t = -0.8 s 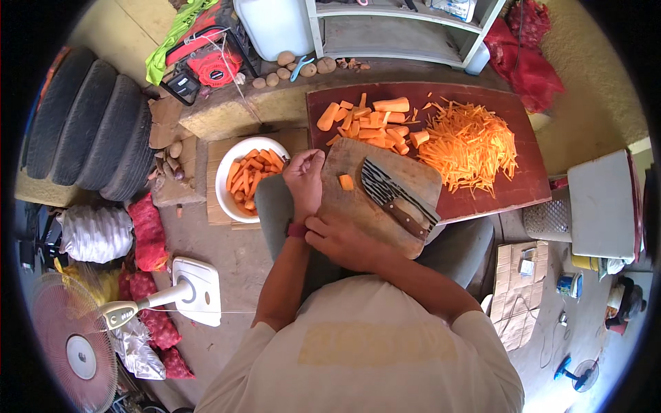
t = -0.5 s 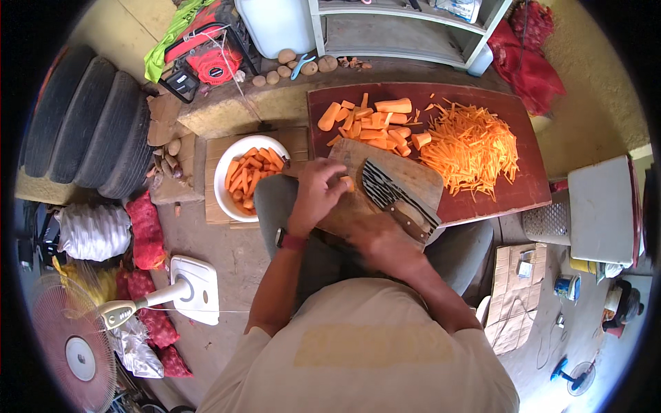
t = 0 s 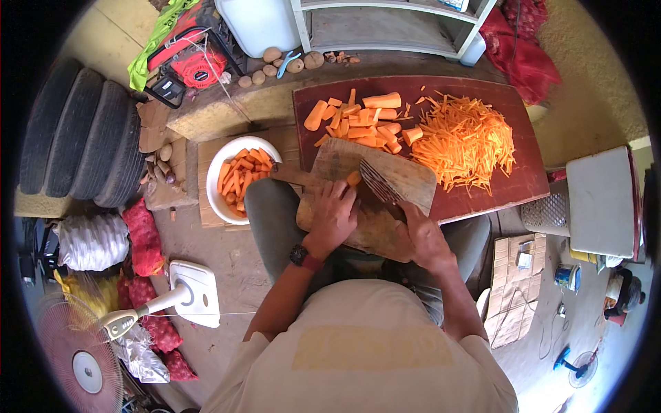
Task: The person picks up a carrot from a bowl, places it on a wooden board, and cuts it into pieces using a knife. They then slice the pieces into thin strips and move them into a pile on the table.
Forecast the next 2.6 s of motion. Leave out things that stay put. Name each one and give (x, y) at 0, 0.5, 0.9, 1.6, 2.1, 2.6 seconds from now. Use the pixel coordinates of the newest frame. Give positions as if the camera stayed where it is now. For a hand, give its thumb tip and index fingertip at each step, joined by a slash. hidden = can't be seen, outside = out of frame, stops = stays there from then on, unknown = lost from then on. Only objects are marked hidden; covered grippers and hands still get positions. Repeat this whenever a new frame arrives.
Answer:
kitchen knife with patterned blade and wooden handle: (390, 196) (391, 202) (387, 199) (381, 210) (379, 210) (370, 204)
small carrot chunk: (353, 179) (366, 192) (362, 189) (366, 198) stops
left hand: (356, 204)/(355, 195) (361, 205)/(364, 191) (356, 200)/(354, 190) (359, 215)/(367, 197) stops
right hand: (399, 225)/(401, 198) (399, 227)/(401, 203) (393, 219)/(395, 198) (392, 237)/(392, 214) (389, 234)/(388, 213) (378, 228)/(381, 203)

